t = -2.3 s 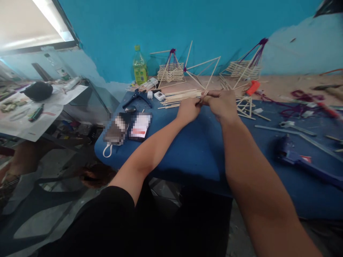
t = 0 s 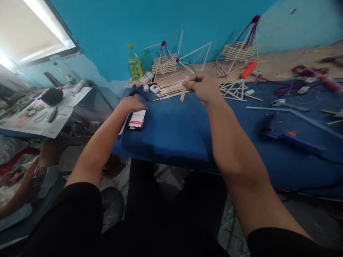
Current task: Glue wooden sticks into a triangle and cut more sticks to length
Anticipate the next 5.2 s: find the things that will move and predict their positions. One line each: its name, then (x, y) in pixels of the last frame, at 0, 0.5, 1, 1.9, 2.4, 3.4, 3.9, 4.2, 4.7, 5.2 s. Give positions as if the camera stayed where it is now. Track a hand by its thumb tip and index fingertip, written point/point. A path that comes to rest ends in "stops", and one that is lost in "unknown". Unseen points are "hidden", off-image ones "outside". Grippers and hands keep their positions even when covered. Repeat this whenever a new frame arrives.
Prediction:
blue hot glue gun: (277, 131) (277, 131) (277, 131) (277, 131) (276, 131) (209, 89) (210, 83) (211, 82) (209, 80) (205, 70)
translucent glue stick: hidden hidden hidden hidden hidden hidden hidden hidden (310, 63) (242, 59)
short wooden stick: (183, 93) (184, 93) (187, 95) hidden hidden (180, 100) stops
left hand: (148, 109)/(137, 98) (149, 114)/(144, 103) unknown

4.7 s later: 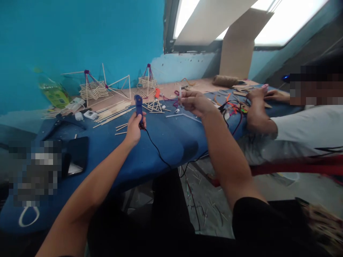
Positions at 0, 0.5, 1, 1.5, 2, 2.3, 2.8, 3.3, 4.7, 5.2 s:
blue hot glue gun: (139, 105) (134, 98) (133, 98) (133, 100) (135, 100) (138, 100) (137, 99) (134, 99) (149, 108) (150, 118)
translucent glue stick: (180, 94) (153, 92) (151, 91) (147, 90) (154, 98) (152, 100) (154, 100) (152, 98) hidden hidden
left hand: (142, 113)/(145, 114) (140, 107)/(141, 109) (138, 110)/(139, 109) (138, 111)/(139, 110) (140, 113)/(138, 115) (143, 113)/(142, 115) (142, 114)/(139, 115) (141, 114)/(136, 113) (132, 126)/(131, 122) (126, 134)/(132, 130)
right hand: (179, 100)/(181, 100) (148, 88)/(151, 95) (154, 95)/(152, 94) (154, 97)/(155, 96) (155, 102)/(159, 95) (149, 105)/(157, 99) (150, 100)/(159, 98) (151, 96)/(158, 94) (145, 114)/(146, 115) (150, 120)/(155, 121)

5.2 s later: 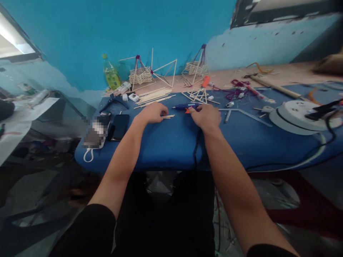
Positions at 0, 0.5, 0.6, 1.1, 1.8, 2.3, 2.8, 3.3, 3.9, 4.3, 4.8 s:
blue hot glue gun: (190, 107) (189, 109) (189, 109) (192, 108) (193, 98) (197, 96) (196, 102) (193, 111) stops
short wooden stick: (168, 116) (168, 116) (168, 116) (168, 116) (163, 121) (163, 121) (163, 121) (161, 122) (157, 123) (148, 123) (149, 122)
short wooden stick: (166, 118) (166, 118) (166, 118) (166, 118) hidden hidden hidden (161, 124) stops
left hand: (160, 118)/(167, 116) (156, 101)/(157, 104) (154, 101)/(154, 103) (157, 119)/(162, 115) (154, 118)/(162, 118) (154, 118)/(162, 118) (154, 118)/(162, 118) (153, 122)/(161, 121) (150, 127)/(156, 126) (149, 131)/(152, 132) (148, 130)/(153, 131)
right hand: (189, 109)/(195, 111) (139, 135)/(133, 125) (136, 140)/(131, 131) (191, 111)/(196, 112) (189, 101)/(193, 100) (194, 100)/(196, 99) (194, 103)/(195, 105) (196, 112)/(198, 114) (170, 131)/(168, 129) (172, 133)/(173, 134) (173, 134)/(175, 136)

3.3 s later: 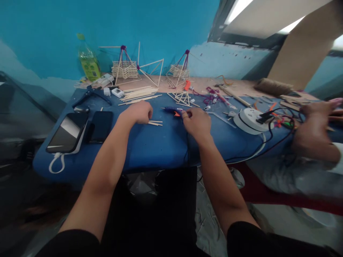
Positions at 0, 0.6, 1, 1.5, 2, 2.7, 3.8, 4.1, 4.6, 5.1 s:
short wooden stick: (154, 121) (149, 123) (140, 124) (141, 123) (141, 124) (139, 123) (141, 122) stops
short wooden stick: hidden hidden (157, 127) (157, 128) (157, 127) (145, 138) (148, 136) stops
left hand: (141, 121)/(148, 121) (138, 126)/(145, 125) (136, 131)/(139, 131) (136, 130)/(140, 130) (137, 130)/(139, 128) (133, 140)/(138, 135) (136, 135)/(138, 131) (136, 134)/(139, 130) (135, 136)/(141, 129) (136, 136)/(142, 129)
right hand: (182, 113)/(183, 115) (158, 131)/(156, 129) (160, 133)/(161, 134) (161, 135)/(163, 136) (161, 134)/(162, 135) (158, 136)/(154, 130) (160, 136)/(156, 130) (161, 135)/(155, 129) (160, 135)/(154, 130) (161, 136)/(153, 128)

